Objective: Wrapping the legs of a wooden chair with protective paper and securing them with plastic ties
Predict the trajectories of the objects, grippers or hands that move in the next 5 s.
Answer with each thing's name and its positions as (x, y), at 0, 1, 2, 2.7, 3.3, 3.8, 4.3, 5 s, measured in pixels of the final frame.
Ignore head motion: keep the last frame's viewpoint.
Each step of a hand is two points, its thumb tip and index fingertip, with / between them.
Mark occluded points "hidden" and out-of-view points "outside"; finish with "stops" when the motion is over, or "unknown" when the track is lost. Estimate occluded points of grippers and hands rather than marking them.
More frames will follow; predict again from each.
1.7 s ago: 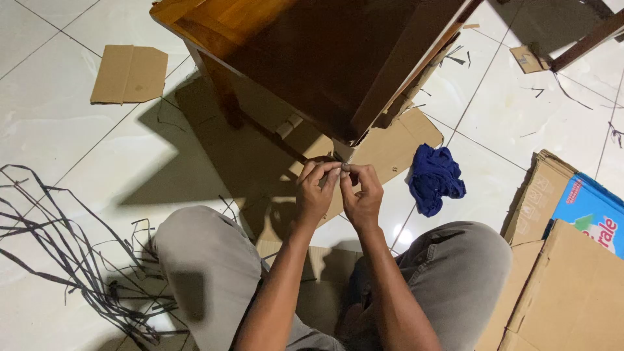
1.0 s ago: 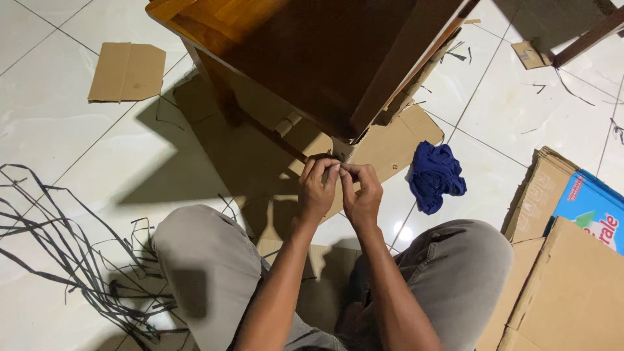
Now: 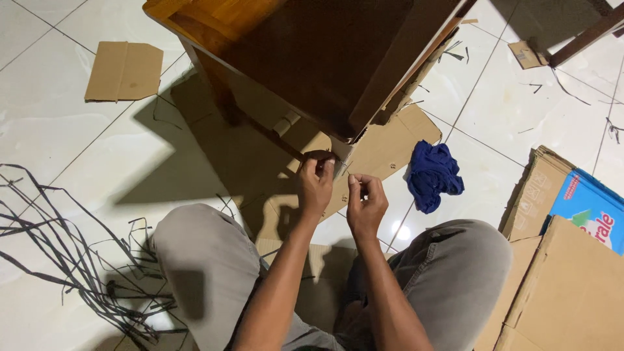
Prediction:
short black plastic tie: hidden hidden hidden hidden (224, 251) (259, 217) (267, 211) (315, 197)
left hand: (332, 161)/(328, 161) (342, 169)/(343, 170) (319, 196)/(320, 192) (247, 232)/(241, 227) (232, 251)/(220, 244) (257, 221)/(255, 218) (258, 209)/(254, 204) (313, 190)/(313, 188)
right hand: (352, 176)/(352, 180) (341, 186)/(338, 187) (322, 210)/(321, 209) (270, 236)/(274, 233) (264, 245)/(270, 241) (267, 222)/(268, 227) (279, 213)/(280, 221) (317, 202)/(316, 208)

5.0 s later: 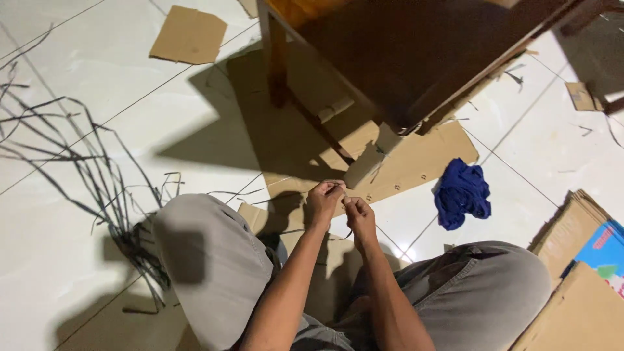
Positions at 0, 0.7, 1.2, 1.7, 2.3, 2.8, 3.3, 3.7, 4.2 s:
short black plastic tie: (344, 194) (387, 149) (378, 164) (371, 172) (370, 182) (367, 195) (363, 199) (370, 193) (365, 193)
left hand: (344, 187)/(344, 185) (366, 147)/(367, 140) (367, 157)/(366, 159) (353, 168)/(351, 169) (353, 179)/(350, 183) (367, 188)/(367, 193) (367, 190)/(366, 194) (368, 193)/(366, 197) (360, 200)/(363, 192)
right hand: (346, 198)/(344, 204) (407, 152)/(405, 154) (385, 163)/(384, 164) (387, 176)/(387, 182) (382, 187)/(380, 190) (371, 195)/(368, 200) (363, 203)/(360, 206) (378, 195)/(377, 191) (370, 188)/(372, 193)

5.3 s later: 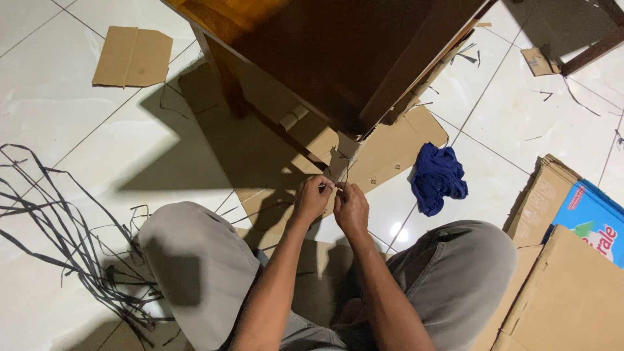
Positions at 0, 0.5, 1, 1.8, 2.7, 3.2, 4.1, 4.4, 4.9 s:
left hand: (330, 187)/(332, 187) (335, 179)/(333, 183) (331, 179)/(331, 180) (334, 191)/(335, 182) (322, 176)/(319, 181) (313, 177)/(313, 174) (337, 192)/(339, 187) (333, 193)/(334, 187) (330, 195)/(335, 189)
right hand: (338, 196)/(336, 188) (334, 189)/(336, 189) (336, 185)/(336, 189) (336, 192)/(334, 189) (348, 175)/(351, 177) (351, 176)/(354, 177) (342, 191)/(341, 190) (337, 181)/(338, 183) (338, 178)/(337, 179)

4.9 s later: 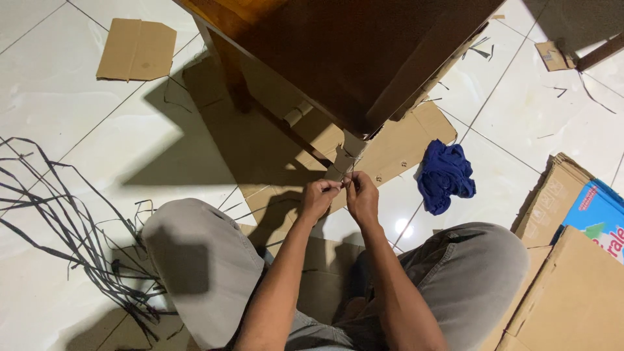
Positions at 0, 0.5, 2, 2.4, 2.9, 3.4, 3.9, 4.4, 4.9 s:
left hand: (337, 195)/(342, 189) (332, 189)/(339, 185) (343, 177)/(341, 180) (343, 177)/(343, 180) (343, 176)/(344, 179) (343, 180)/(343, 179) (344, 187)/(345, 180) (338, 182)/(339, 181) (333, 178)/(328, 181)

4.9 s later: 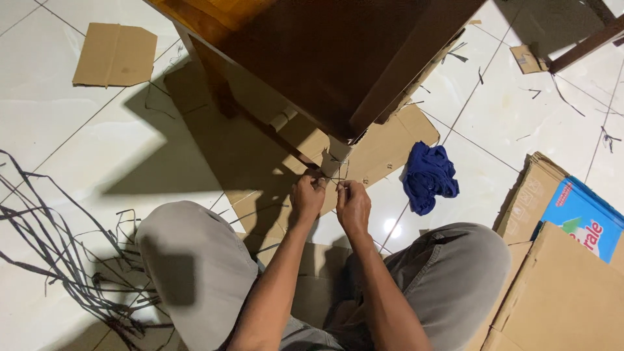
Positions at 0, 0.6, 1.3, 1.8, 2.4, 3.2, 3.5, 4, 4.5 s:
thin black plastic tie: hidden hidden hidden hidden (202, 233) (202, 233) (202, 233) (221, 225) (199, 224)
left hand: (321, 180)/(316, 183) (323, 179)/(321, 179) (323, 181)/(319, 181) (316, 192)/(319, 191) (298, 204)/(301, 202) (245, 237)/(243, 233) (233, 242)/(227, 233) (243, 231)/(236, 221) (229, 208)/(224, 204)
right hand: (341, 187)/(340, 188) (338, 194)/(332, 192) (339, 189)/(334, 192) (355, 193)/(348, 192) (317, 208)/(314, 211) (277, 238)/(278, 237) (263, 237)/(264, 233) (268, 236)/(271, 232) (272, 222)/(272, 227)

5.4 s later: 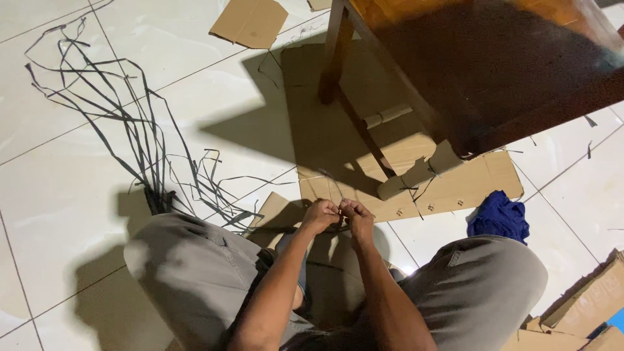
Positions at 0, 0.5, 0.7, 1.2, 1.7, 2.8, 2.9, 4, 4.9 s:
thin black plastic tie: (338, 206) (339, 206) (335, 204) (326, 202) (335, 199) (401, 195) (400, 192) (401, 204) (403, 203)
left hand: (340, 220)/(337, 213) (337, 202)/(338, 200) (330, 193)/(331, 191) (320, 192)/(319, 191) (339, 199)/(338, 198) (369, 197)/(365, 199) (368, 194)/(365, 196) (355, 212)/(349, 215) (372, 210)/(367, 214)
right hand: (342, 204)/(344, 201) (342, 209)/(341, 209) (342, 210)/(341, 210) (336, 214)/(335, 216) (337, 205)/(336, 208) (413, 204)/(410, 207) (408, 199)/(405, 202) (401, 209)/(396, 208) (400, 214)/(393, 219)

